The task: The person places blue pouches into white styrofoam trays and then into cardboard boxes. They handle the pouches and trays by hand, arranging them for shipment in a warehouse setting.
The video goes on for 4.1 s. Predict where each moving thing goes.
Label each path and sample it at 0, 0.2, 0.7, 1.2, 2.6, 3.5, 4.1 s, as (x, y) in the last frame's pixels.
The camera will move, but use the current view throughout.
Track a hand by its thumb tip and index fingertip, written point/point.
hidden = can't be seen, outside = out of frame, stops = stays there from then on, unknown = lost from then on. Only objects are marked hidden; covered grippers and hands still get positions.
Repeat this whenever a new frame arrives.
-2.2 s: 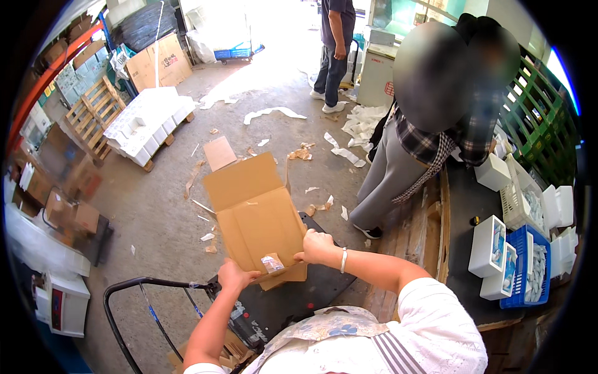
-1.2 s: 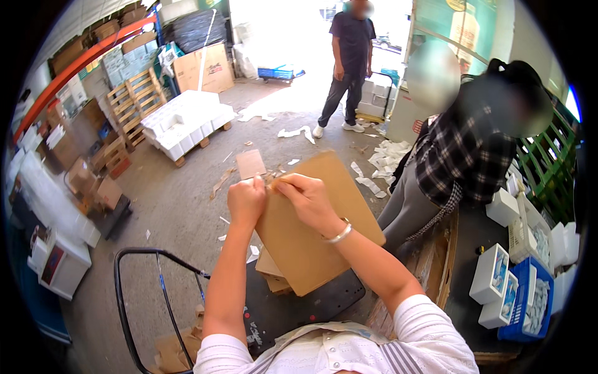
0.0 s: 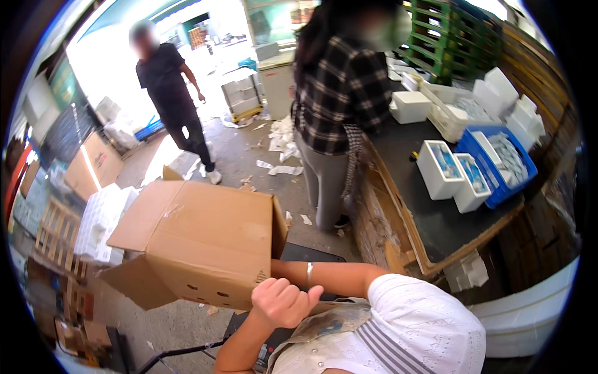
empty brown cardboard box: (201, 243) (203, 239) (282, 237) (304, 273) hidden hidden hidden
left hand: (310, 285)/(287, 308) (206, 288)/(212, 305) (286, 281)/(283, 267) (226, 203)/(223, 227) outside (332, 334)/(333, 335) (439, 203)/(430, 195)
right hand: (241, 275)/(239, 276) (265, 260)/(267, 250) (315, 208)/(300, 195) (361, 284)/(332, 269) outside (454, 232)/(452, 228) (467, 199)/(463, 201)

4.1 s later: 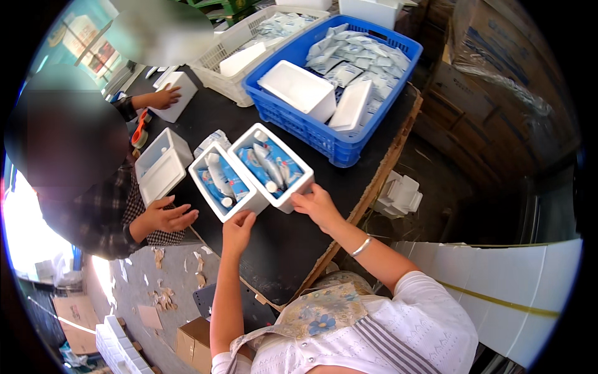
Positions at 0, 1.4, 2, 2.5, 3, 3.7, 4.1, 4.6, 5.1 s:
packed white foam tray: (224, 182) (144, 117) stops
packed white foam tray: (271, 166) (158, 122) stops
white styrofoam tray: hidden (242, 227) (243, 250) (224, 241) stops
left hand: (260, 220)/(250, 210) (273, 335)/(269, 335) (227, 348)/(217, 350) (222, 347)/(204, 339) (213, 348)/(205, 350) (209, 347)/(198, 347) (231, 366)/(231, 367) (220, 350)/(222, 350) (208, 366)/(196, 371)
right hand: (293, 196)/(300, 186) (292, 244)/(285, 227) (227, 289)/(207, 267) (195, 333)/(191, 321) (201, 343)/(188, 339) (181, 329)/(172, 322) (184, 329)/(178, 325) (200, 351)/(198, 345) (211, 334)/(197, 320)

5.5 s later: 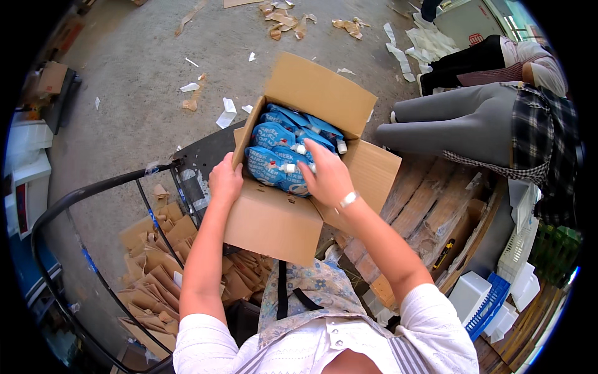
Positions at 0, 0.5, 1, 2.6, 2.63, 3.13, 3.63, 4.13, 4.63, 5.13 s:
cardboard box of blue pouches: (297, 159) (298, 155) (284, 141) stops
blue spouted pouch: (271, 166) (272, 170) (362, 279) (472, 359) (471, 358) (488, 344) (486, 346) (483, 326) (484, 321) (500, 315)
blue spouted pouch: (277, 138) (280, 132) (356, 204) (485, 337) (483, 336) (493, 332) (484, 331) (483, 311) (474, 315) (491, 308)
left hand: (240, 165)/(233, 154) (244, 162)/(235, 154) (252, 241)/(317, 205) (457, 355)/(464, 331) (454, 353)/(462, 331) (494, 334)/(485, 315) (486, 330)/(479, 318) (471, 312)/(473, 303) (464, 313)/(473, 302) (449, 320)/(459, 304)
right hand: (301, 167)/(312, 140) (272, 164)/(281, 158) (365, 327)/(370, 321) (461, 364)/(460, 346) (461, 362)/(457, 347) (480, 343)/(479, 326) (479, 334)/(474, 323) (469, 318)/(468, 306) (469, 307)/(471, 301) (459, 316)/(463, 304)

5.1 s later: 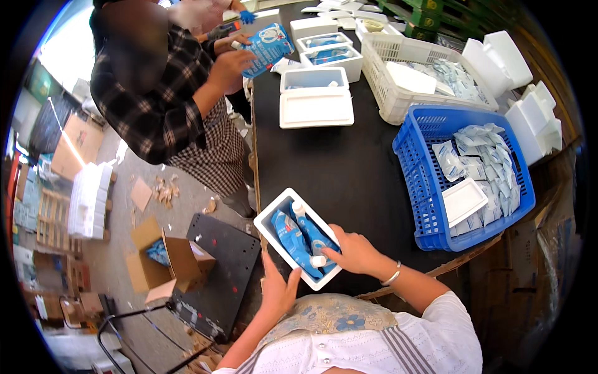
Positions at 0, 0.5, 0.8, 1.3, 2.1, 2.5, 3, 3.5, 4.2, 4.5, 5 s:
white styrofoam tray: (299, 238) (345, 183) (337, 194) (331, 196) (328, 191) (323, 187) (321, 187) (318, 186) (317, 191) (318, 185) (311, 194)
left hand: (297, 271)/(269, 249) (308, 199)/(302, 178) (300, 227)/(296, 205) (300, 226)/(299, 211) (307, 222)/(313, 204) (320, 226)/(321, 211) (321, 225)/(319, 213) (321, 225)/(319, 213) (323, 224)/(320, 213) (323, 221)/(321, 210) (318, 211)/(314, 199)
right hand: (325, 251)/(332, 231) (338, 221)/(350, 204) (341, 243)/(350, 221) (334, 255)/(343, 234) (337, 218)/(343, 204) (327, 217)/(327, 210) (329, 220)/(328, 214) (331, 220)/(330, 216) (330, 220)/(329, 216) (334, 218)/(334, 216) (332, 275)/(346, 264)

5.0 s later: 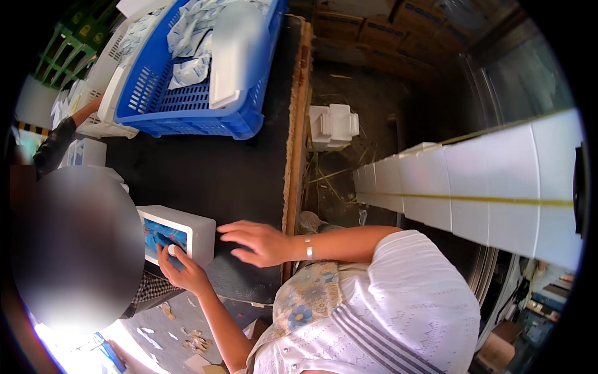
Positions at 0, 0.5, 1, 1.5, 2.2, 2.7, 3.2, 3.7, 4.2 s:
white styrofoam tray: (176, 238) (175, 240) (175, 240) (175, 240) (175, 240) (172, 226) (165, 206) (147, 217) (147, 217)
pair of white foam trays: (332, 127) (332, 127) (331, 107) (330, 114) (357, 38) (267, 282) (267, 253) (202, 250) (215, 247)
stack of white foam lids: (323, 125) (323, 125) (323, 125) (324, 138) (398, 49) (195, 279) (205, 230) (136, 232) (85, 198)
stack of white foam lids: (353, 124) (353, 124) (353, 124) (356, 126) outside (391, 276) (320, 210) (192, 283) (192, 283)
left hand: (174, 248)/(166, 247) (268, 203)/(255, 191) (246, 204)/(233, 199) (249, 195)/(237, 193) (269, 170)/(252, 163) (199, 259)/(198, 255) (149, 232)/(146, 225) (157, 301)/(153, 295) (220, 278)/(207, 271)
right hand: (237, 254)/(226, 238) (347, 192)/(349, 187) (337, 123)/(340, 124) (327, 126)/(333, 128) (363, 27)/(366, 20) (320, 251)/(303, 227) (287, 239)/(280, 233) (187, 266)/(167, 247) (90, 167)/(84, 145)

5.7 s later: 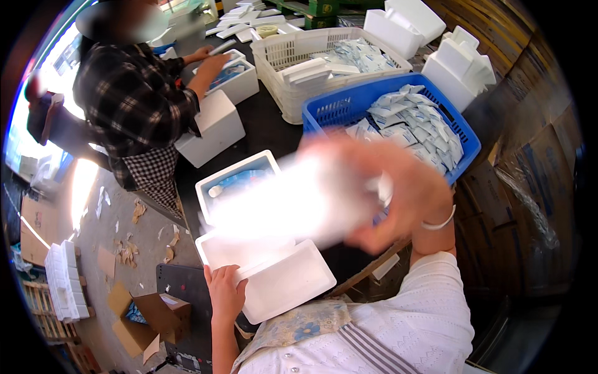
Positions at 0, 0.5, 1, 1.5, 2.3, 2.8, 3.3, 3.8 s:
pair of white foam trays: (266, 262) (267, 261) (275, 252) stops
stack of white foam lids: (290, 201) (350, 91) (364, 112) stops
blue spouted pouch: hidden hidden hidden (145, 320) (135, 337) (138, 327) (215, 322) (283, 273)
blue spouted pouch: hidden hidden hidden hidden (130, 331) (117, 301) (198, 263) (211, 267)
left hand: (244, 281)/(237, 269) (248, 279)/(241, 267) (206, 298)/(182, 290) (169, 332)/(162, 333) (136, 346)/(144, 330) (130, 332)/(131, 313) (174, 299)/(204, 278) (182, 262)/(207, 250)
right hand: (350, 231)/(311, 157) (338, 116)/(346, 80) (264, 247)/(245, 229) (141, 316)/(138, 311) (140, 337)/(137, 335) (130, 327)/(108, 320) (239, 338)/(219, 339) (318, 282)/(310, 262)

